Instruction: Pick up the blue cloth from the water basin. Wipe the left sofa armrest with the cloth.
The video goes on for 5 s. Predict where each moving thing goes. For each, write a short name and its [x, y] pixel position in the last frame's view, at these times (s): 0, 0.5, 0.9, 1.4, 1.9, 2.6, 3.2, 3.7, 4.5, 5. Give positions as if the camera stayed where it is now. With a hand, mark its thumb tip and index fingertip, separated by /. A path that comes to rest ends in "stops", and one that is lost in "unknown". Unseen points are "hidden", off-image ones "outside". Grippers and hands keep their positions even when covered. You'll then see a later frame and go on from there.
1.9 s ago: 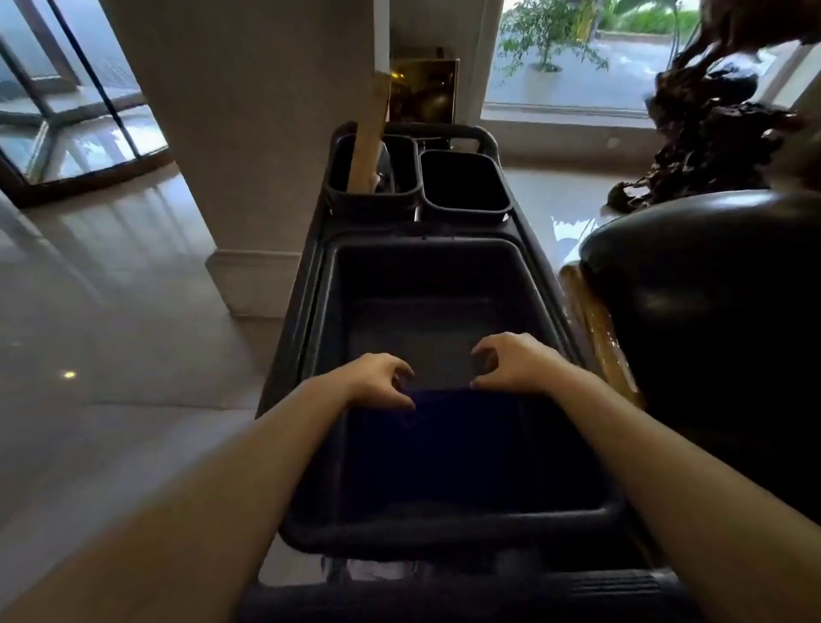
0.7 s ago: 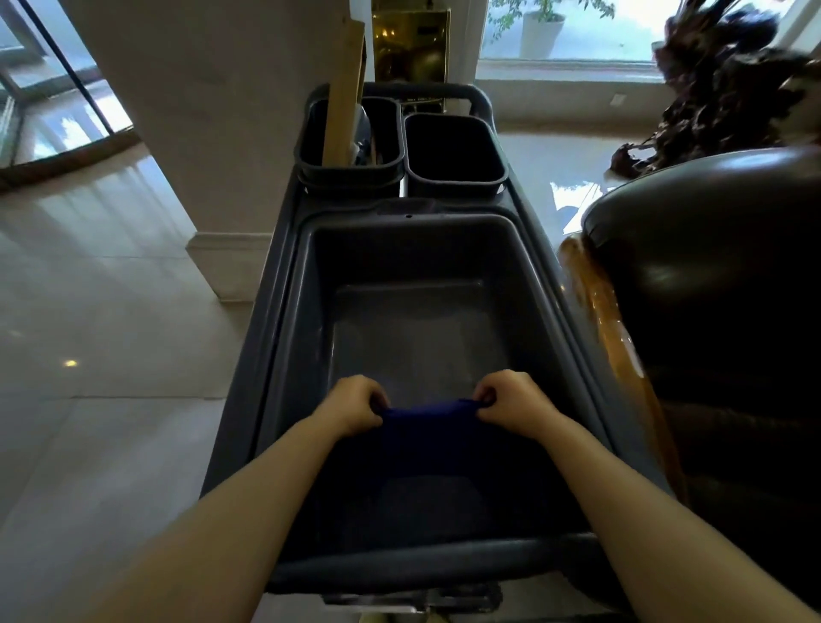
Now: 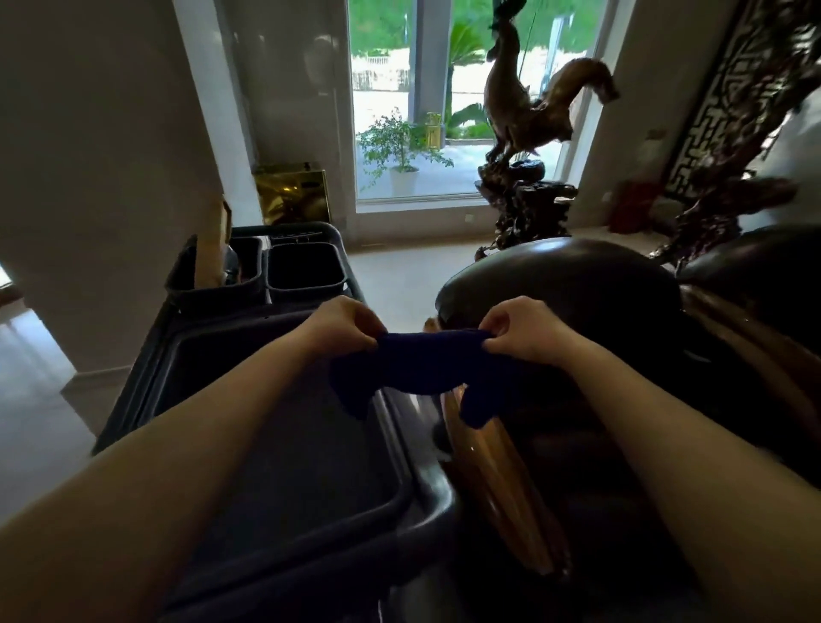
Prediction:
blue cloth: [430, 364] [639, 466] [585, 449] [525, 451] [528, 437] [485, 379] [475, 366] [464, 348] stops
left hand: [375, 346]/[386, 339] [563, 453]/[567, 443] [535, 454]/[539, 446] [492, 451]/[495, 447] [511, 434]/[495, 413] [472, 376]/[460, 361] [470, 379]/[464, 359] [460, 360]/[452, 342] [457, 359]/[450, 343] [462, 360]/[458, 344]
right hand: [483, 346]/[476, 339] [653, 436]/[654, 428] [604, 444]/[603, 433] [537, 441]/[537, 434] [523, 429]/[529, 406] [478, 372]/[487, 353] [471, 373]/[477, 354] [460, 354]/[461, 335] [463, 355]/[458, 340] [462, 345]/[462, 332]

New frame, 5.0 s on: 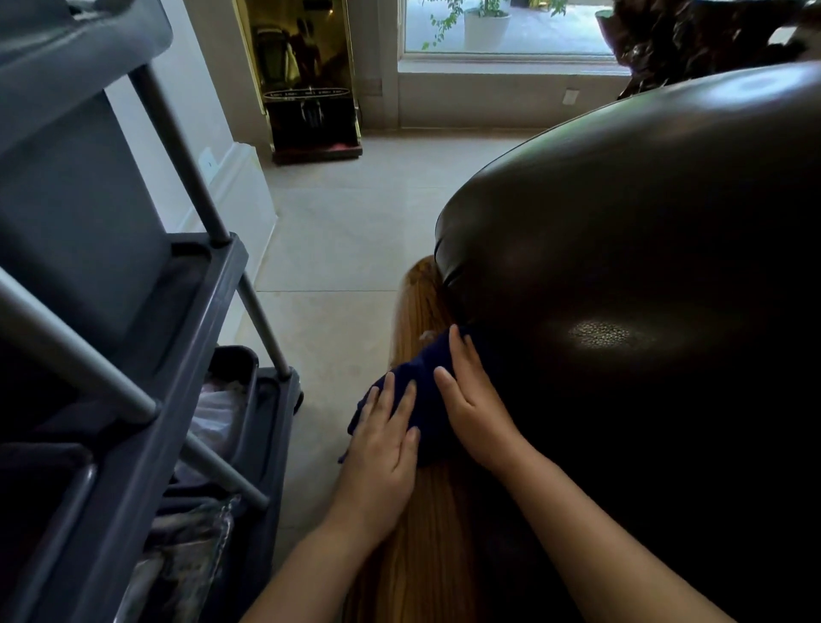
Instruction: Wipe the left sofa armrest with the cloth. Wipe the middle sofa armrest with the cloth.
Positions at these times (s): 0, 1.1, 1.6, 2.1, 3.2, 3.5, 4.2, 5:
blue cloth: [423, 398] [397, 398] [398, 401] [406, 412] hidden hidden hidden hidden
left hand: [416, 421]/[412, 370] [419, 438]/[390, 389] [400, 455]/[393, 412] [404, 458]/[388, 405] unknown
right hand: [433, 366]/[448, 323] [386, 363]/[362, 349] [406, 383]/[379, 355] [413, 401]/[397, 353] unknown

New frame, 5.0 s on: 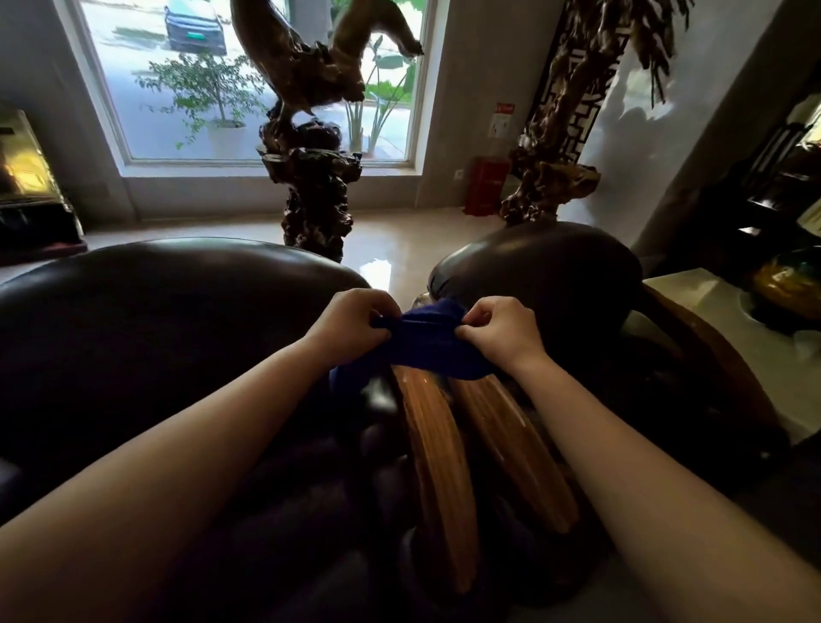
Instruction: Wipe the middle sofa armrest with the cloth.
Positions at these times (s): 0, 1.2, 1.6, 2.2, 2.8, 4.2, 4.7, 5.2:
blue cloth: [423, 344] [432, 416] [427, 407] [411, 369] [401, 352] [532, 351] [551, 432] [545, 460]
left hand: [381, 335]/[399, 322] [413, 409]/[402, 396] [419, 401]/[399, 388] [407, 379]/[402, 360] [396, 360]/[392, 339] [520, 351]/[521, 343] [541, 437]/[544, 427] [537, 460]/[530, 449]
right hand: [453, 331]/[458, 329] [444, 404]/[447, 387] [427, 395]/[432, 375] [417, 372]/[416, 352] [407, 355]/[403, 339] [546, 352]/[536, 339] [563, 427]/[551, 416] [550, 454]/[540, 441]

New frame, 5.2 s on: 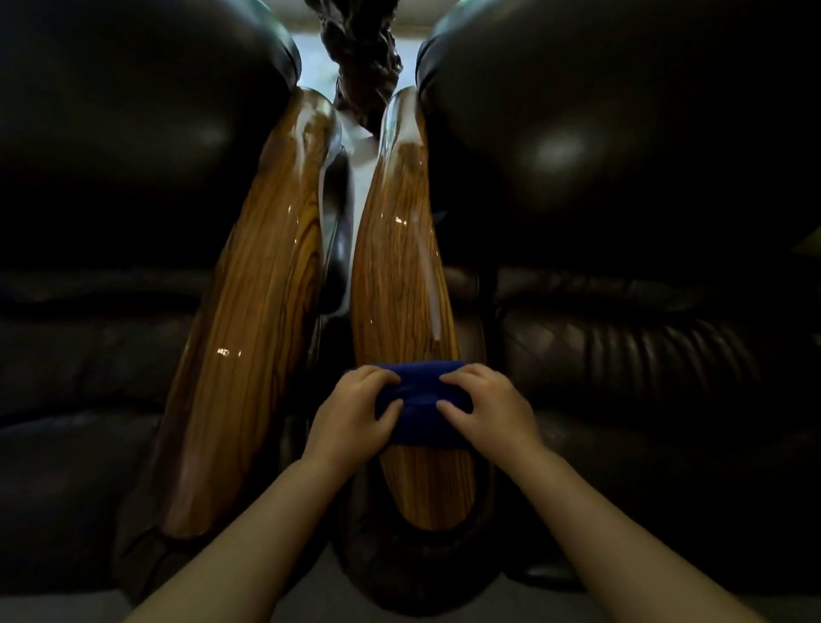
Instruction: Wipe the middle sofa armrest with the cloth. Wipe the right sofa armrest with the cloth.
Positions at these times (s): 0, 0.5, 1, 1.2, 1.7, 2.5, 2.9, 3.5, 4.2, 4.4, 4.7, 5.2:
blue cloth: [421, 403] [421, 389] [403, 266] [400, 229] [402, 204] [408, 173] [407, 180] [434, 108] hidden hidden hidden hidden
left hand: [398, 397]/[400, 374] [407, 361]/[380, 323] [391, 238]/[370, 203] [390, 211]/[364, 168] [392, 222]/[394, 175] [396, 186]/[399, 149] [390, 180]/[400, 162] [407, 104]/[417, 82] unknown
right hand: [440, 397]/[440, 367] [432, 354]/[465, 316] [413, 233]/[435, 194] [412, 202]/[440, 163] [414, 207]/[422, 171] [418, 187]/[414, 150] [420, 188]/[416, 166] [456, 103]/[448, 93] unknown

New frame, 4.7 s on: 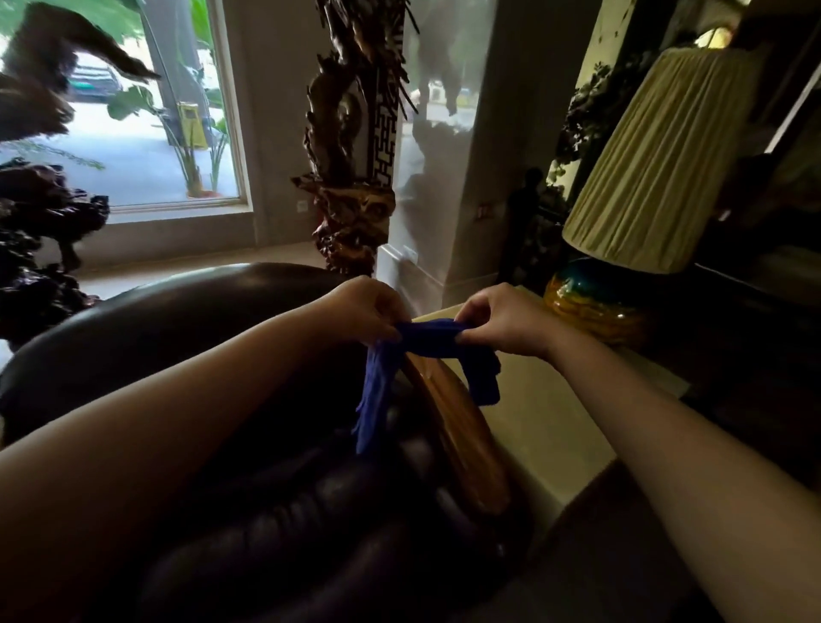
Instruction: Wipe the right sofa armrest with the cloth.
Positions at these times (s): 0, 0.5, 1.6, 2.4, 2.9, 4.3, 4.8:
blue cloth: [430, 343] [480, 332] [459, 384] [433, 362] [427, 356] [438, 296] [391, 256]
left hand: [396, 339]/[411, 330] [458, 334]/[465, 325] [440, 382]/[426, 372] [422, 352]/[405, 340] [429, 365]/[422, 347] [427, 292]/[425, 287] [371, 268]/[378, 254]
right hand: [452, 340]/[449, 328] [497, 330]/[491, 322] [468, 371]/[466, 358] [432, 347]/[436, 330] [431, 362]/[425, 346] [443, 285]/[432, 283] [406, 243]/[384, 243]

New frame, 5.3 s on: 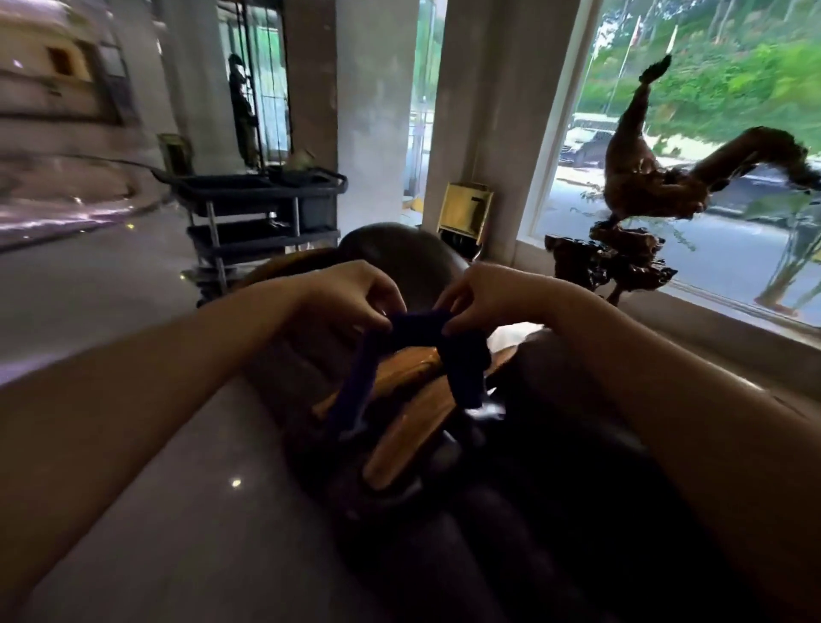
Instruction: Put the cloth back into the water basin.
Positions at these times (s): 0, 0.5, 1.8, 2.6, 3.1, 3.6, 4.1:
blue cloth: [417, 334] [220, 292] [41, 191] [75, 152] [132, 143] [178, 148] [200, 175]
left hand: [387, 329]/[407, 321] [198, 291]/[212, 283] [24, 192]/[34, 189] [64, 149]/[70, 147] [126, 141]/[131, 140] [173, 145]/[175, 144] [198, 172]/[201, 172]
right hand: [444, 329]/[433, 317] [240, 289]/[231, 283] [55, 189]/[47, 185] [83, 152]/[82, 151] [137, 144]/[136, 140] [181, 148]/[183, 147] [202, 175]/[206, 176]

